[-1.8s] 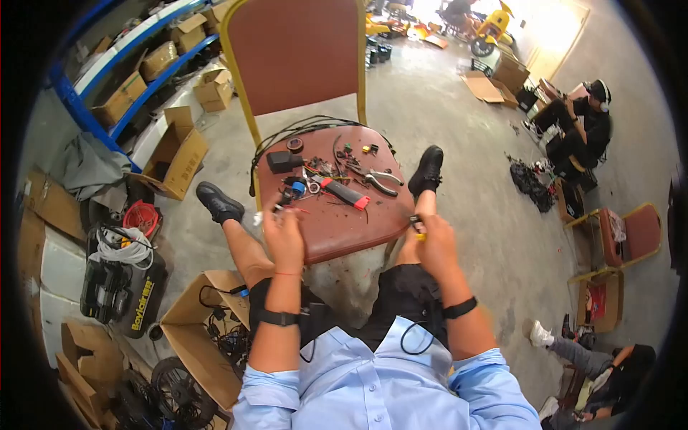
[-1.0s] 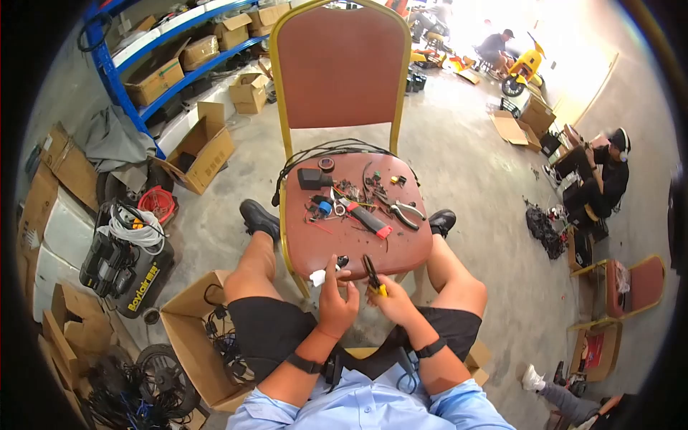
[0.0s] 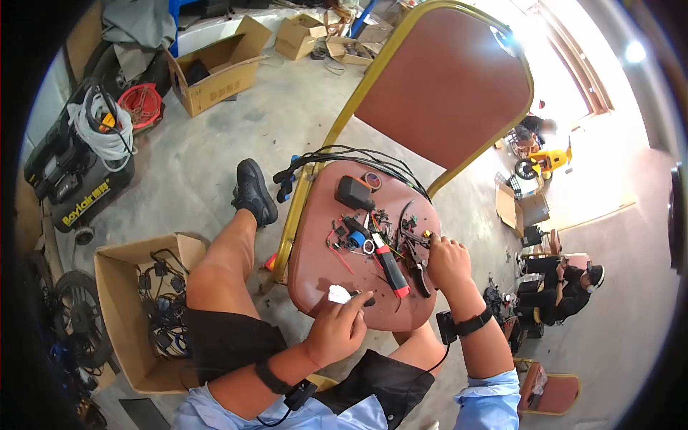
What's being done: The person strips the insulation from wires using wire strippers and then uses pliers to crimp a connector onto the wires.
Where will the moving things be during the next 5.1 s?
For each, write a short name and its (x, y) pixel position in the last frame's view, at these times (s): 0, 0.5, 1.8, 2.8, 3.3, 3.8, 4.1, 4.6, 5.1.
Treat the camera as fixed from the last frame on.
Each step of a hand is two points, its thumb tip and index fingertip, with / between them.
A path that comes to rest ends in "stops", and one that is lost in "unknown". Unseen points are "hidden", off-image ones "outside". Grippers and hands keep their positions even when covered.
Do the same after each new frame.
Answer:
yellow-handled wire strippers: (427, 270) (420, 223) (386, 305) (381, 323) (376, 322) stops
black wired switch with white connector: (353, 297) (346, 293) (333, 281) (346, 308) stops
left hand: (360, 316)/(368, 292) (355, 316)/(362, 293) (349, 297)/(358, 290) (362, 312)/(361, 309) (364, 315)/(361, 312) (363, 315)/(360, 311) stops
right hand: (435, 252)/(437, 245) (410, 228)/(414, 215) (392, 317)/(394, 286) (373, 331)/(371, 312) (369, 332)/(368, 310) (368, 329)/(369, 312) (368, 329)/(369, 309) (367, 327)/(369, 311) (367, 327)/(372, 315)

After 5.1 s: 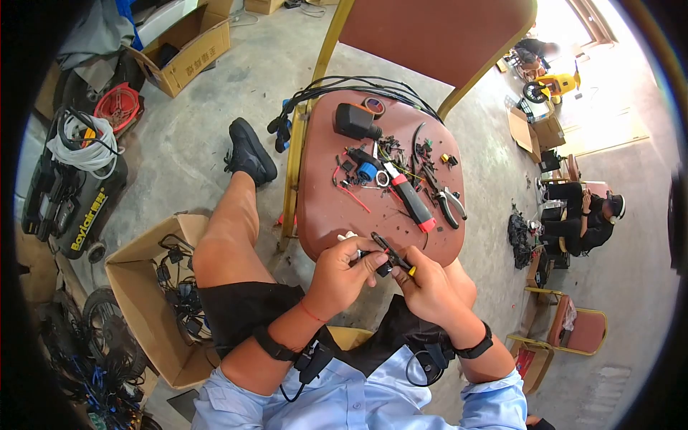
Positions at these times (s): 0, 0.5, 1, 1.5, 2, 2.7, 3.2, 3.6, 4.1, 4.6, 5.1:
yellow-handled wire strippers: (401, 263) (398, 265) (399, 264) (397, 264) (398, 263) (402, 269) (402, 267) (427, 280) (420, 292) (427, 289) (504, 331)
black wired switch with white connector: (363, 254) (362, 252) (362, 252) (360, 251) (360, 250) (362, 253) (366, 255) (369, 254) (407, 131) (398, 238) (519, 320)
left hand: (383, 255)/(383, 250) (382, 254)/(381, 251) (382, 254)/(380, 251) (380, 253)/(379, 248) (380, 252)/(379, 248) (380, 257)/(380, 253) (385, 257)/(385, 254) (388, 254)/(385, 254) (414, 160)/(410, 147) (408, 262)/(411, 242) (526, 334)/(516, 319)
right hand: (393, 272)/(397, 258) (392, 276)/(391, 252) (400, 277)/(394, 252) (392, 274)/(393, 254) (389, 272)/(390, 250) (389, 278)/(395, 261) (394, 271)/(400, 261) (416, 286)/(410, 272) (414, 297)/(405, 291) (420, 292)/(413, 285) (489, 352)/(474, 345)

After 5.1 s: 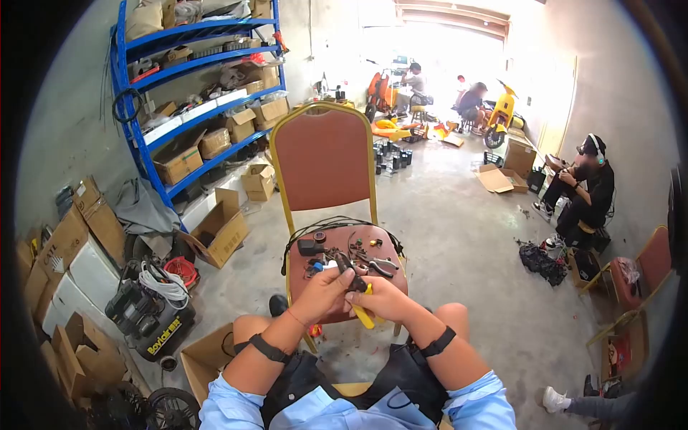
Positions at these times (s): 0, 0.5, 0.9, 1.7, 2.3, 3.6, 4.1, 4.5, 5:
yellow-handled wire strippers: (358, 286) (349, 281) (343, 274) (336, 269) (343, 269) (343, 272) (342, 267) (345, 269) (345, 272)
black wired switch with white connector: (334, 267) (334, 256) (330, 251) (325, 243) (331, 245) (325, 246) (320, 241) (318, 243) (318, 247)
left hand: (348, 273)/(359, 276) (346, 261)/(355, 270) (340, 253)/(347, 261) (333, 246)/(336, 249) (339, 248)/(342, 251) (330, 247)/(332, 241) (330, 241)/(332, 242) (329, 246)/(329, 246) (331, 251)/(329, 243)
right hand: (347, 297)/(346, 300) (341, 296)/(336, 301) (330, 285)/(330, 290) (328, 277)/(326, 282) (341, 286)/(332, 285) (342, 291)/(332, 285) (342, 284)/(330, 276) (339, 284)/(331, 278) (341, 289)/(333, 283)

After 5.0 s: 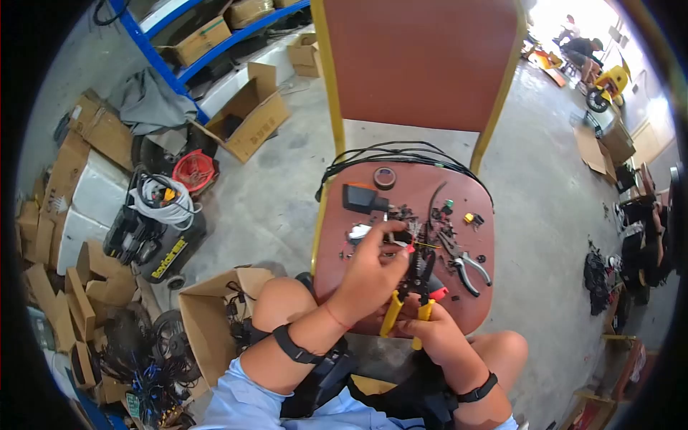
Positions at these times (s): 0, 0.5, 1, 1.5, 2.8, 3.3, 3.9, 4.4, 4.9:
yellow-handled wire strippers: (414, 290) (424, 295) (391, 310) (520, 278) (522, 272) (496, 265) (472, 254) (481, 257) (480, 258)
black wired switch with white connector: (380, 234) (392, 238) (371, 229) (466, 203) (457, 193) (404, 247) (410, 252) stops
left hand: (404, 255)/(402, 229) (414, 262)/(411, 236) (406, 256)/(405, 240) (463, 229)/(467, 224) (462, 224)/(461, 216) (426, 257)/(424, 249) (427, 276)/(428, 265) (435, 280)/(434, 267) (428, 278)/(428, 265)
right hand: (397, 325)/(388, 304) (403, 321)/(393, 301) (380, 327)/(371, 317) (500, 280)/(506, 260) (507, 281)/(504, 260) (470, 273)/(470, 262) (443, 263)/(448, 253) (449, 264)/(452, 256) (448, 270)/(448, 260)

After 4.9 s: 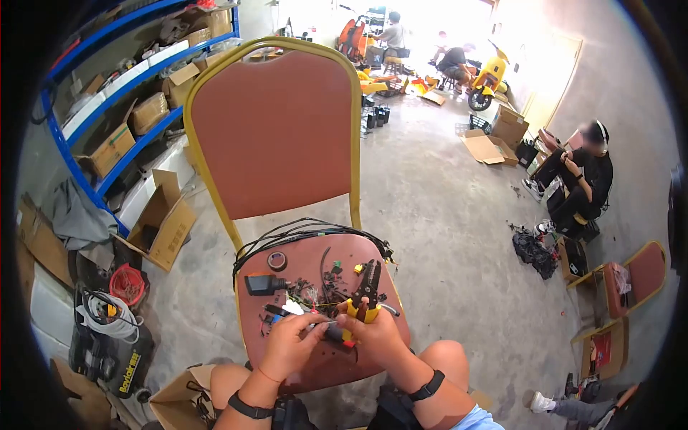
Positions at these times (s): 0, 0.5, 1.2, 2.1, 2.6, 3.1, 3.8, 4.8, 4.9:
yellow-handled wire strippers: (365, 299) (361, 304) (363, 314) (366, 331) (376, 330) (369, 336) (381, 328) (375, 326) (377, 324)
black wired switch with white connector: (304, 313) (307, 313) (317, 323) (314, 334) (320, 328) stops
left hand: (326, 329)/(323, 319) (322, 332)/(324, 325) (322, 345)/(331, 343) (337, 358)/(330, 350) (354, 356)/(353, 339) (351, 360)/(353, 349) (343, 346)/(341, 339) (344, 357)/(342, 347) (341, 354)/(339, 344)
right hand: (340, 318)/(340, 310) (339, 320)/(338, 313) (341, 335)/(340, 325) (340, 346)/(340, 337) (356, 339)/(349, 332) (355, 344)/(347, 343) (355, 342)/(356, 333) stops

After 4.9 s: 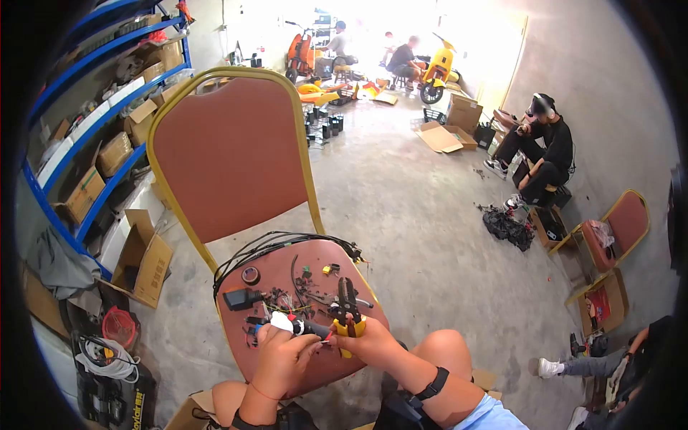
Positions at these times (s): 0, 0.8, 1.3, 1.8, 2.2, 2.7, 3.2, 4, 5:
yellow-handled wire strippers: (348, 316) (323, 324) (323, 333) (321, 334) (320, 333) (323, 332) (324, 334) (322, 338) (315, 331)
black wired switch with white connector: (295, 325) (257, 313) (263, 315) (263, 315) (262, 315) (264, 315) (270, 317) (278, 323) (270, 316)
left hand: (320, 349)/(315, 339) (289, 326)/(284, 322) (295, 330)/(291, 325) (295, 330)/(289, 327) (294, 329)/(288, 327) (295, 330)/(290, 327) (298, 334)/(292, 324) (303, 334)/(299, 330) (296, 328)/(292, 326)
right hand: (329, 340)/(330, 331) (328, 348)/(312, 333) (327, 352)/(309, 328) (324, 352)/(311, 327) (321, 349)/(311, 326) (322, 342)/(315, 325) (329, 345)/(320, 322) (325, 345)/(317, 323) (321, 342)/(309, 321)

